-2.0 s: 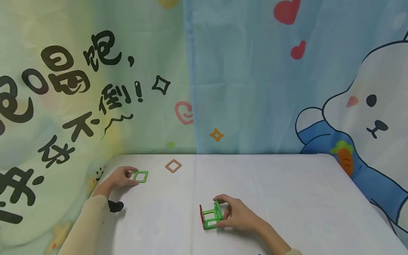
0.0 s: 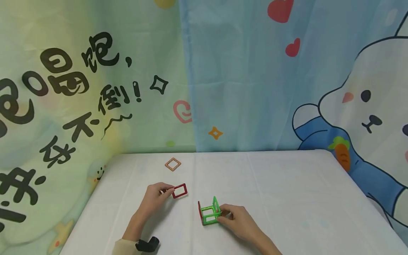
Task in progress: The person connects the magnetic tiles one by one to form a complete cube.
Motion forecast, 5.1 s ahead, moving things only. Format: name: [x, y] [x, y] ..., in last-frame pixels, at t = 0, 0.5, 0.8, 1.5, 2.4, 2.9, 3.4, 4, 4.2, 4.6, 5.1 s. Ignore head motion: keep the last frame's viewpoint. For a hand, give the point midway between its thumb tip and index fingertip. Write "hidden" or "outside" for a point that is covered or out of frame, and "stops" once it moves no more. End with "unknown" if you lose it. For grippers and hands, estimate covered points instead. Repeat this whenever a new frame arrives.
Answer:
green and red square magnetic tile: [180, 191] [194, 194] [200, 196] [205, 202] [203, 203] [203, 202] [204, 204] stops
left hand: [190, 185] [203, 187] [209, 189] [214, 193] [211, 192] [213, 193] [213, 194] [213, 198] [213, 198] [215, 198] [211, 194]
right hand: [228, 210] [228, 209] [228, 210] [228, 209] [227, 209] [227, 209] [227, 210] [223, 200] [223, 201] [223, 202] [225, 204]

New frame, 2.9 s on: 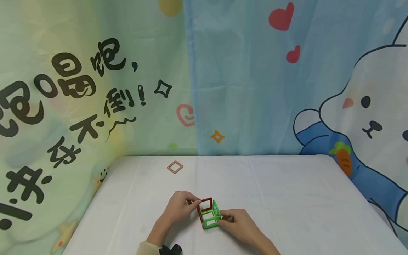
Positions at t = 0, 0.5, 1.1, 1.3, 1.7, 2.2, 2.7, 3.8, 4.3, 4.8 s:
green and red magnetic tile assembly: [210, 215] [209, 215] [210, 214] [209, 215] [209, 215] [209, 215] [213, 211] [217, 211] stops
green and red square magnetic tile: [205, 205] [206, 206] [206, 206] [206, 206] [207, 206] [208, 206] [213, 202] stops
orange square magnetic tile: [175, 167] [175, 167] [175, 167] [175, 167] [175, 167] [175, 167] [175, 167] [176, 168] [173, 172] [168, 177]
left hand: [215, 196] [215, 197] [215, 201] [215, 201] [217, 201] [213, 197] [196, 182] [191, 171] [191, 172] [188, 176]
right hand: [229, 212] [228, 213] [225, 202] [224, 204] [225, 205] [226, 208] [229, 204] [233, 202] stops

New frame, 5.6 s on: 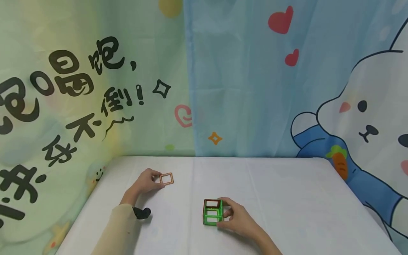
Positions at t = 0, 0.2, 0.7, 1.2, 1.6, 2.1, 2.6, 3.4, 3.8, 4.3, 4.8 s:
orange square magnetic tile: [166, 179] [168, 181] [176, 186] [191, 192] [201, 197] [209, 202] [213, 205] stops
left hand: [179, 177] [180, 179] [188, 185] [203, 190] [211, 194] [219, 198] [222, 200] [223, 202] [223, 202] [218, 209] [220, 215]
right hand: [228, 205] [229, 203] [231, 194] [229, 193] [231, 198] [230, 203] [230, 203] [230, 204] [230, 204] [231, 199] [229, 200]

